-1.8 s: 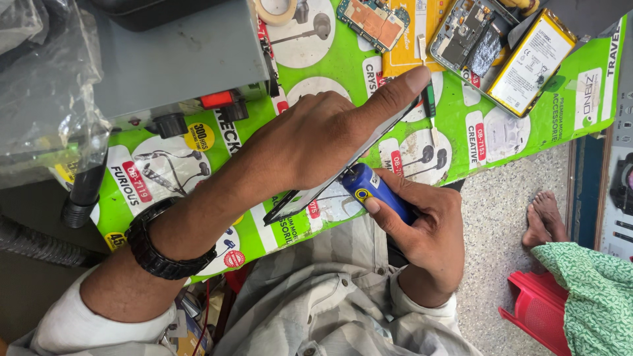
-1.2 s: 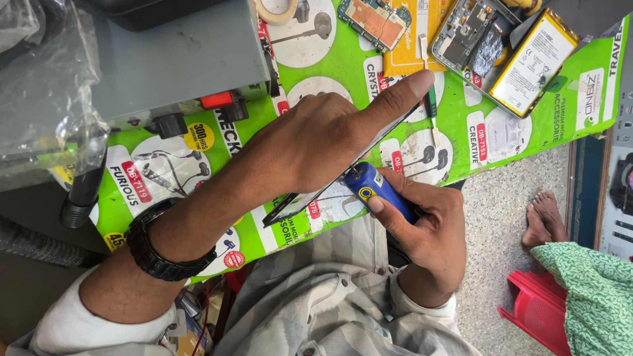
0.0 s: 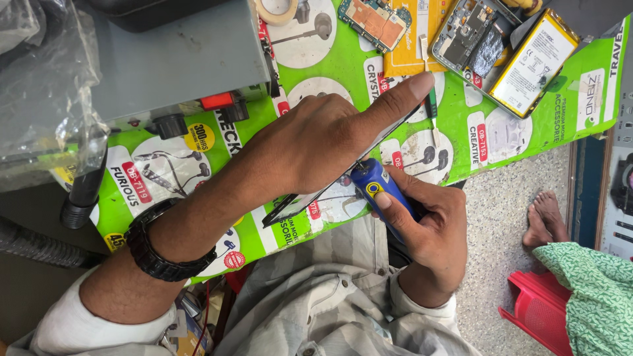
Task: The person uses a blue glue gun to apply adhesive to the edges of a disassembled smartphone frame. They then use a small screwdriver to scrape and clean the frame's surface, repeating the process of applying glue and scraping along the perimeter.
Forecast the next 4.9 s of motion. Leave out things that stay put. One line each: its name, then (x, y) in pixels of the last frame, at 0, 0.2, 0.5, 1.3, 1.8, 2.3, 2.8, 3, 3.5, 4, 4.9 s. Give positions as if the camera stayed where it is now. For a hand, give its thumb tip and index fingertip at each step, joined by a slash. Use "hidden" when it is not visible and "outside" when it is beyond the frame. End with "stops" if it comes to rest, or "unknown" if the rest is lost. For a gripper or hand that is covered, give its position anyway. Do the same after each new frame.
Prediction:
grey smartphone frame with black edges: (339, 172) (339, 172) (339, 173) (337, 171) (336, 172) (336, 173) (365, 118) (381, 141) (378, 166) (385, 181) (395, 181)
blue handheld electric glue tool: (384, 196) (386, 195) (386, 195) (383, 195) (386, 194) (387, 191) (461, 145) (467, 155) (523, 170) stops
left hand: (365, 136)/(420, 73) (364, 139)/(422, 74) (364, 137)/(426, 76) (363, 137)/(418, 75) (362, 139)/(420, 79) (358, 145)/(422, 82) (339, 20)/(398, 62) (296, 31)/(427, 90) (279, 122)/(426, 143) (324, 182)/(438, 134) (362, 195)/(454, 154)
right hand: (379, 199)/(378, 173) (382, 197)/(379, 170) (383, 197)/(381, 169) (378, 199)/(379, 172) (385, 194)/(381, 169) (388, 190)/(385, 166) (413, 141)/(463, 114) (411, 145)/(454, 123) (430, 199)/(454, 183) (432, 206)/(451, 196) (437, 208)/(449, 196)

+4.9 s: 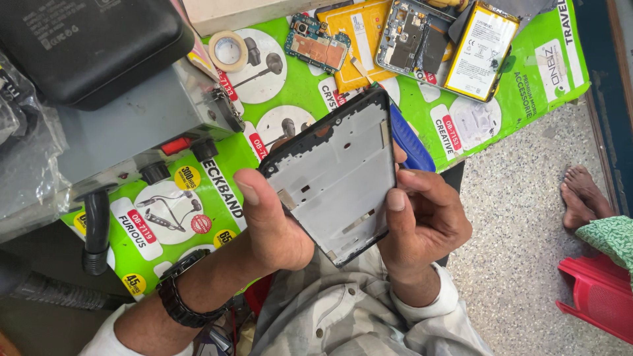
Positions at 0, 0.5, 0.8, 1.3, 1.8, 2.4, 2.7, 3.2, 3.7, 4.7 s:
grey smartphone frame with black edges: (334, 176) (331, 175) (327, 171) (362, 209) (365, 216) (372, 214) (374, 215) (370, 211) (375, 211) (368, 211)
left hand: (234, 180)/(374, 140) (232, 168)/(367, 132) (223, 153)/(360, 140) (272, 242)/(395, 171) (366, 313)/(383, 179) (378, 309)/(387, 180) (381, 304)/(385, 180) (380, 284)/(388, 177) (383, 288)/(390, 179) (374, 275)/(390, 180)
right hand: (399, 194)/(409, 181) (394, 192)/(400, 181) (392, 189)/(403, 172) (424, 214)/(466, 193) (421, 216)/(423, 201) (420, 212)/(420, 200) (420, 215)/(419, 198) (420, 208)/(420, 200) stops

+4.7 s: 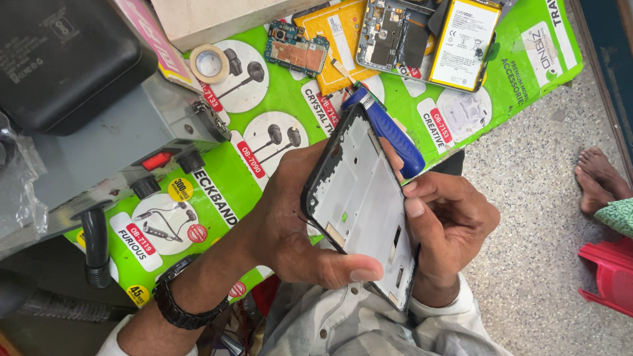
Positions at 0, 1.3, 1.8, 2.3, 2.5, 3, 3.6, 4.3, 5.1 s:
grey smartphone frame with black edges: (363, 206) (344, 219) (346, 221) (346, 228) (346, 211) (322, 148) (304, 161) (299, 177) (301, 191)
blue handheld electric glue tool: (390, 132) (390, 132) (390, 132) (390, 132) (390, 132) (390, 132) (415, 137) (340, 186) (334, 183)
left hand: (367, 273)/(382, 174) (350, 227)/(406, 209) (353, 227)/(405, 215) (359, 230)/(413, 216) (361, 222)/(411, 197) (307, 90)/(349, 113) (287, 73)/(346, 98) (311, 126)/(309, 67) (315, 142)/(329, 76)
right hand: (417, 200)/(420, 186) (421, 231)/(414, 208) (421, 229)/(415, 211) (425, 232)/(417, 216) (421, 213)/(415, 205) (405, 148)/(440, 106) (400, 154)/(425, 121) (348, 204)/(353, 166) (347, 194)/(356, 160)

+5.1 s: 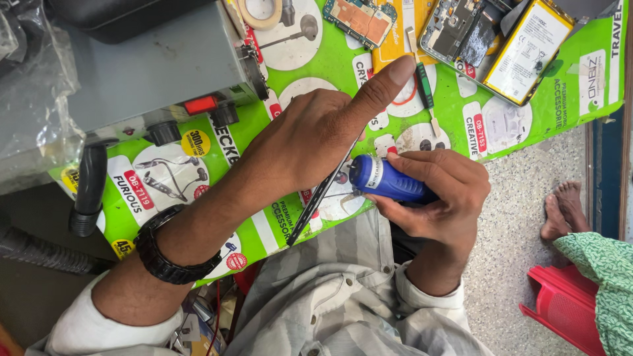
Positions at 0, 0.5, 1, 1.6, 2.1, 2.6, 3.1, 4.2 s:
grey smartphone frame with black edges: (331, 176) (331, 179) (331, 177) (340, 178) (345, 147) (347, 101) (356, 104) (332, 152)
blue handheld electric glue tool: (392, 179) (393, 179) (394, 177) (400, 173) (424, 171) (476, 136) (526, 135) (529, 134)
left hand: (353, 126)/(406, 60) (371, 116)/(411, 68) (372, 116)/(416, 64) (378, 118)/(412, 70) (370, 28)/(409, 47) outside/(387, 50) outside/(386, 39) outside/(404, 121)
right hand: (373, 189)/(394, 156) (370, 191)/(394, 156) (371, 189)/(395, 153) (373, 183)/(402, 149) (393, 180)/(423, 147) (448, 136)/(482, 123) (501, 138)/(529, 125) (515, 138)/(519, 120)

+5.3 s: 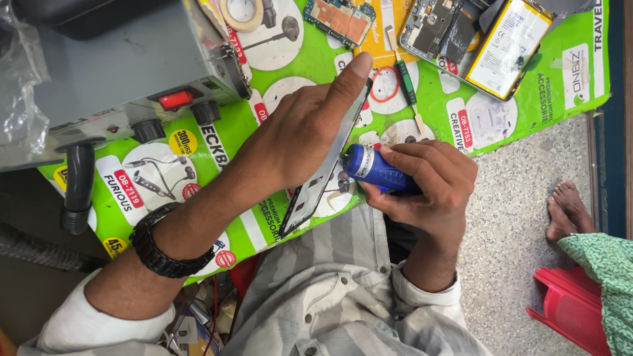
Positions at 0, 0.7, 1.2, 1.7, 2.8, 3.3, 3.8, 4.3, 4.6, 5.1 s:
grey smartphone frame with black edges: (326, 163) (326, 164) (326, 166) (328, 163) (328, 156) (327, 159) (328, 149) (326, 151) (325, 148) (316, 123)
blue handheld electric glue tool: (382, 169) (384, 171) (386, 167) (386, 172) (392, 170) (395, 167) (399, 169) (403, 167) (398, 163) (383, 162)
left hand: (359, 82)/(369, 62) (359, 85)/(364, 82) (352, 107)/(371, 59) (345, 112)/(362, 55) (352, 87)/(363, 39) (341, 61)/(369, 92) (331, 39)/(376, 55) (332, 48)/(366, 70) (346, 85)/(356, 55) (288, 12)/(356, 57)
right hand: (364, 175)/(386, 152) (365, 177)/(386, 153) (365, 174)/(390, 148) (364, 179)/(385, 152) (369, 175)/(392, 148) (368, 171)/(396, 145) (371, 173)/(398, 148) (372, 170)/(401, 144) (374, 166)/(404, 138) (369, 161)/(405, 136)

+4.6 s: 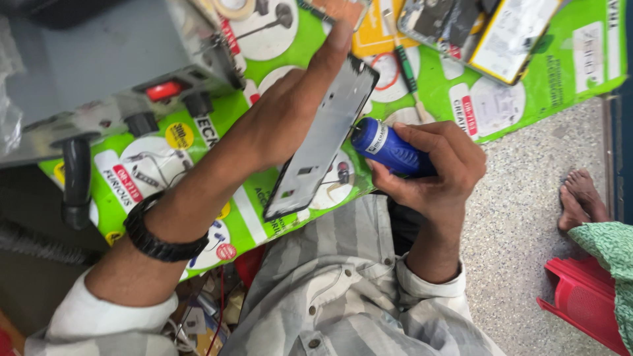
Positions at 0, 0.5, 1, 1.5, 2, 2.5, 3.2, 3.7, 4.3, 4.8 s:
grey smartphone frame with black edges: (322, 138) (313, 113) (314, 113) (307, 86) (309, 91) (319, 102) (59, 283) outside (229, 168) (267, 130)
blue handheld electric glue tool: (393, 148) (377, 148) (388, 149) (421, 120) (421, 120) (421, 120) (421, 120) (436, 110) (516, 85) (493, 80)
left hand: (338, 71)/(353, 44) outside/(352, 46) outside/(356, 56) outside/(317, 6) (235, 12)/outside (258, 16)/(331, 27) unknown
right hand: (374, 157)/(404, 128) (369, 153)/(406, 126) (376, 153)/(410, 127) (388, 122)/(424, 107) (317, 197)/(322, 189) (332, 185)/(339, 182) (417, 120)/(444, 104) (423, 94)/(449, 85) (488, 87)/(540, 66) (458, 92)/(499, 67)

